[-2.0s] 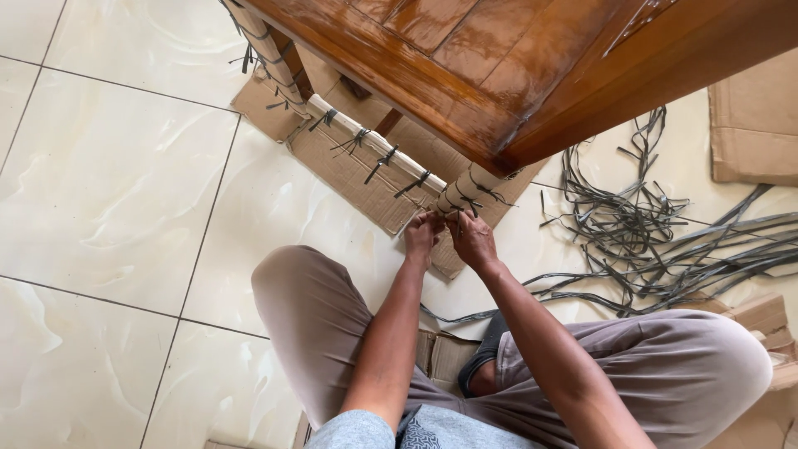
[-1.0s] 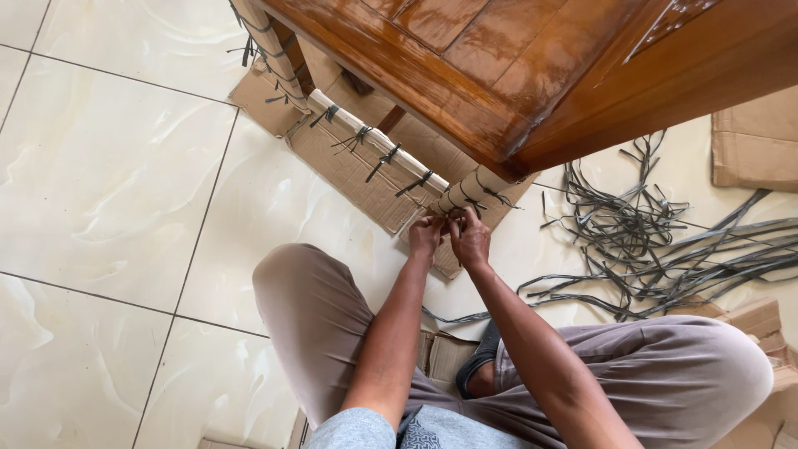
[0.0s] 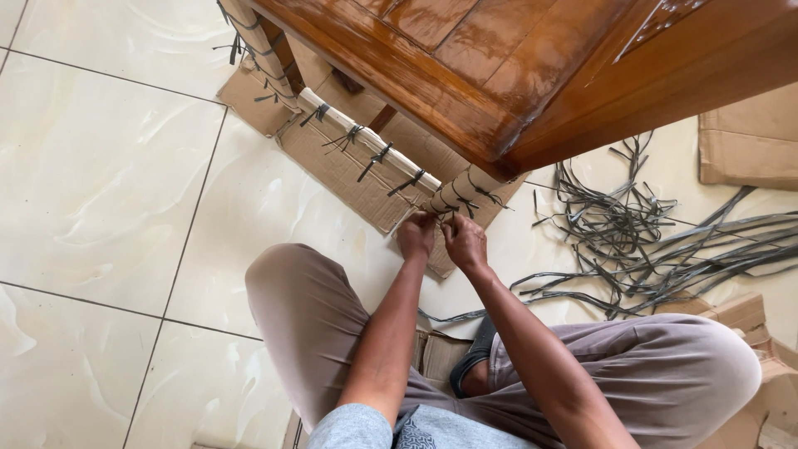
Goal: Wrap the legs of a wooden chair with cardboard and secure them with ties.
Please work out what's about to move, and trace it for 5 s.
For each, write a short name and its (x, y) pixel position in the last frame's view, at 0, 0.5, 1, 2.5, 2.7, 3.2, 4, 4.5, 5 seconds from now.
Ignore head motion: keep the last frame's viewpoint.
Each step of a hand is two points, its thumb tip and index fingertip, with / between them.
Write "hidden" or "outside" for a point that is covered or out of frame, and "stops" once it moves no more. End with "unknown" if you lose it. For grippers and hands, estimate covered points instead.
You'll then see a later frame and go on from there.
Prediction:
wooden chair: (480, 69) (480, 69) (480, 69) (480, 69) (480, 69) (446, 91) (467, 69) (463, 56) (475, 141)
large flat cardboard sheet: (372, 156) (372, 156) (372, 156) (372, 156) (372, 156) (372, 156) (372, 156) (384, 165) (441, 204)
black plastic tie: (439, 218) (444, 216) (446, 222) (500, 381) stops
left hand: (440, 215)/(435, 213) (435, 216)/(431, 216) (437, 215)/(431, 214) (425, 196)/(423, 181) (469, 181)/(428, 117) (546, 172)/(507, 122) (558, 191)/(537, 145) (541, 209)/(526, 165) (464, 265)/(431, 250)
right hand: (444, 227)/(446, 227) (446, 215)/(448, 220) (441, 221)/(443, 217) (584, 155)/(569, 147) (608, 99)/(594, 97) (623, 58)/(598, 56) (610, 55)/(600, 63) (604, 60)/(592, 71) (666, 72)/(631, 78)

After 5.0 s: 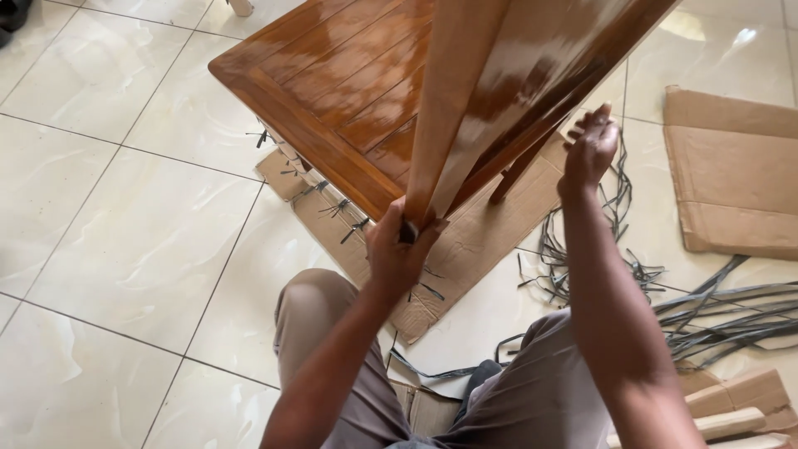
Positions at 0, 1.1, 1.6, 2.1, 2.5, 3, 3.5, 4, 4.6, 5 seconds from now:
wooden chair: (430, 106) (428, 93) (416, 91) (430, 85) (412, 86) (397, 83) (395, 104) stops
large flat cardboard sheet: (455, 224) (439, 207) (445, 201) (459, 189) (457, 192) (446, 192) (514, 201) stops
left hand: (448, 222)/(425, 211) (338, 176)/(348, 170) (286, 139)/(265, 119) (408, 157)/(366, 137) (403, 152)/(386, 129) (384, 133)/(359, 117) (431, 181)/(388, 169) (511, 251)/(485, 239) (502, 246)/(474, 239) (506, 241)/(470, 224)
right hand: (611, 108)/(591, 117) (597, 107)/(556, 105) (565, 146)/(551, 130) (572, 145)/(560, 130) (563, 153)/(543, 149) (513, 187)/(517, 179) (496, 221)/(501, 202) (543, 349)/(559, 316) (560, 351)/(563, 325) (547, 295)/(549, 289)

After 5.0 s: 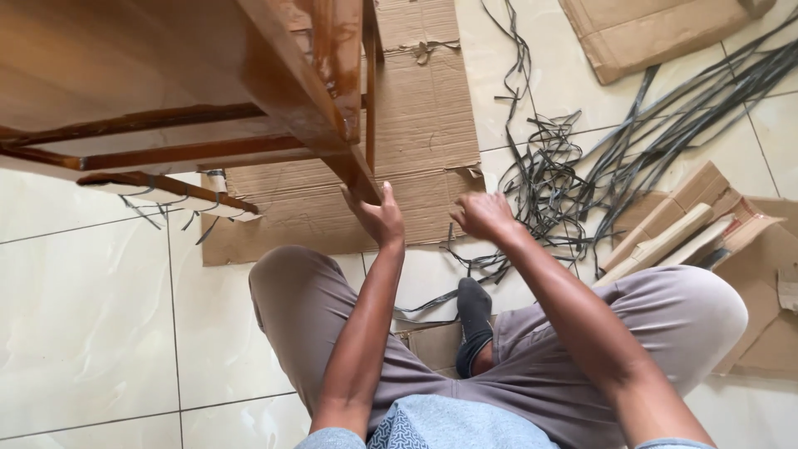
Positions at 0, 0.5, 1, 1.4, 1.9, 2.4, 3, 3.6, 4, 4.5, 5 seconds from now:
wooden chair: (224, 87) (212, 96) (228, 110) (264, 97) (248, 94) (269, 93) stops
large flat cardboard sheet: (380, 137) (380, 137) (315, 193) (351, 177) (340, 183) (365, 165) stops
folded cardboard strip: (656, 243) (656, 243) (656, 243) (656, 243) (656, 243) (656, 243) (656, 243) (656, 243) (676, 238) (713, 204) (536, 199)
left hand: (389, 186)/(348, 186) (244, 185)/(218, 181) (220, 188)/(207, 191) (207, 190)/(224, 192) (159, 190)/(141, 175) (250, 238)/(241, 222) (499, 243)/(485, 218) (521, 268)/(519, 249) (518, 263)/(515, 245) (515, 259)/(516, 243) (515, 219)/(507, 181)
right hand: (456, 215)/(458, 206) (346, 51)/(345, 81) (303, 54)/(315, 91) (305, 72)/(310, 109) (301, 116)/(317, 157) (326, 160)/(327, 202) (501, 215)/(503, 215) (585, 273)/(590, 273) (617, 282)/(623, 278) (621, 255)/(620, 263) (528, 222)/(515, 218)

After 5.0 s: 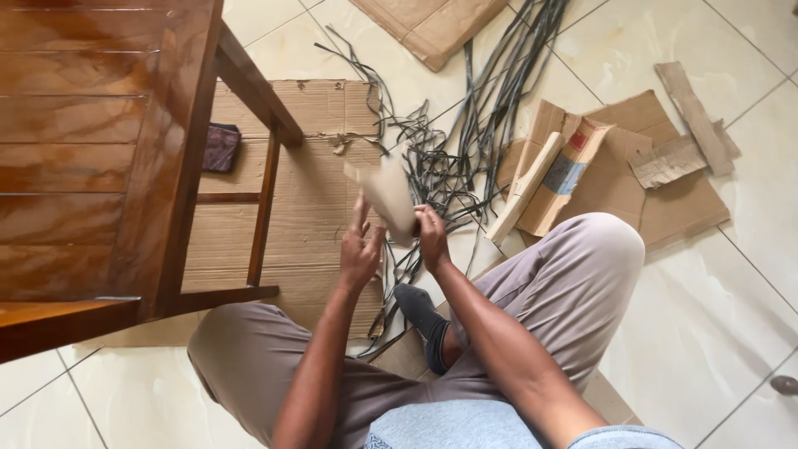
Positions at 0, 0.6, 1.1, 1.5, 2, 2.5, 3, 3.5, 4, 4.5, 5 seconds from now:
folded cardboard strip: (389, 197) (316, 250) (238, 304) (203, 312) (196, 311) (229, 291) (230, 306) (222, 303) (211, 296) (212, 302) (205, 302)
black plastic tie: hidden hidden hidden hidden hidden hidden hidden hidden hidden (386, 236) (318, 218)
left hand: (387, 220)/(368, 188) (313, 268)/(304, 244) (243, 314)/(230, 296) (214, 315)/(187, 313) (228, 301)/(187, 301) (253, 290)/(215, 314) (250, 282)/(217, 308) (257, 281)/(208, 298) (245, 269)/(202, 287) (237, 273)/(183, 291) (229, 284)/(186, 279)
right hand: (415, 212)/(404, 213) (355, 251)/(338, 244) (277, 288)/(258, 273) (240, 304)/(233, 278) (226, 294)/(212, 274) (256, 283)/(249, 255) (281, 287)/(266, 257) (269, 297)/(252, 268) (375, 246)/(373, 235) (381, 223)/(378, 217) (321, 210)/(319, 210)

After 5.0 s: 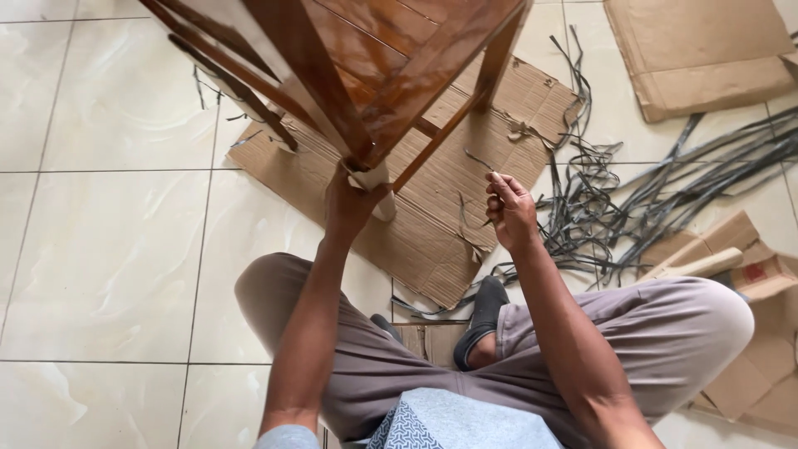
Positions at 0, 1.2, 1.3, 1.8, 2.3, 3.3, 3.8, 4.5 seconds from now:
black plastic tie: (486, 181) (462, 218) (455, 206) (422, 201) (408, 206) (357, 180) (351, 181) (357, 193)
left hand: (390, 186)/(359, 160) (392, 191)/(364, 169) (392, 189)/(362, 169) (396, 185)/(365, 163) (394, 180)/(366, 154) (341, 177)/(339, 160) (327, 185)/(341, 184) (346, 205)/(358, 207)
right hand: (496, 176)/(491, 176) (437, 244)/(443, 245) (438, 221)/(439, 224) (401, 135)/(404, 140) (390, 159)/(383, 156) (357, 185)/(363, 171) (362, 185)/(370, 170) (353, 181)/(370, 147)

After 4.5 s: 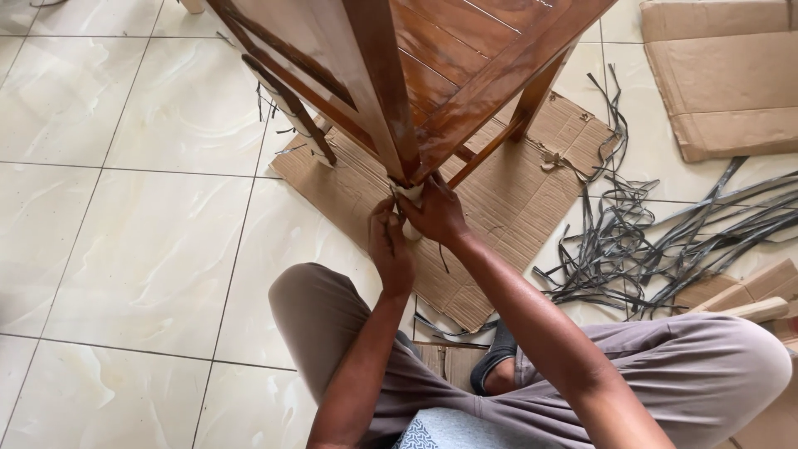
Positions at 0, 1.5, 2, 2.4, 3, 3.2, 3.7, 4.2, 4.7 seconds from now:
black plastic tie: (399, 207) (416, 218) (411, 221) (410, 214) stops
left hand: (390, 216)/(400, 219) (428, 236)/(433, 240) (414, 232)/(410, 234) (404, 220)/(409, 219) (402, 209)/(408, 214) (401, 210)/(408, 214) (413, 227)/(417, 232) (401, 212)/(411, 225) (393, 199)/(409, 212)
right hand: (395, 196)/(414, 167) (419, 213)/(417, 216) (413, 215)/(413, 221) (414, 218)/(415, 220) (417, 225)/(411, 218) (419, 232)/(412, 226) (431, 229)/(410, 214) (418, 221)/(416, 218) (416, 214)/(421, 215)

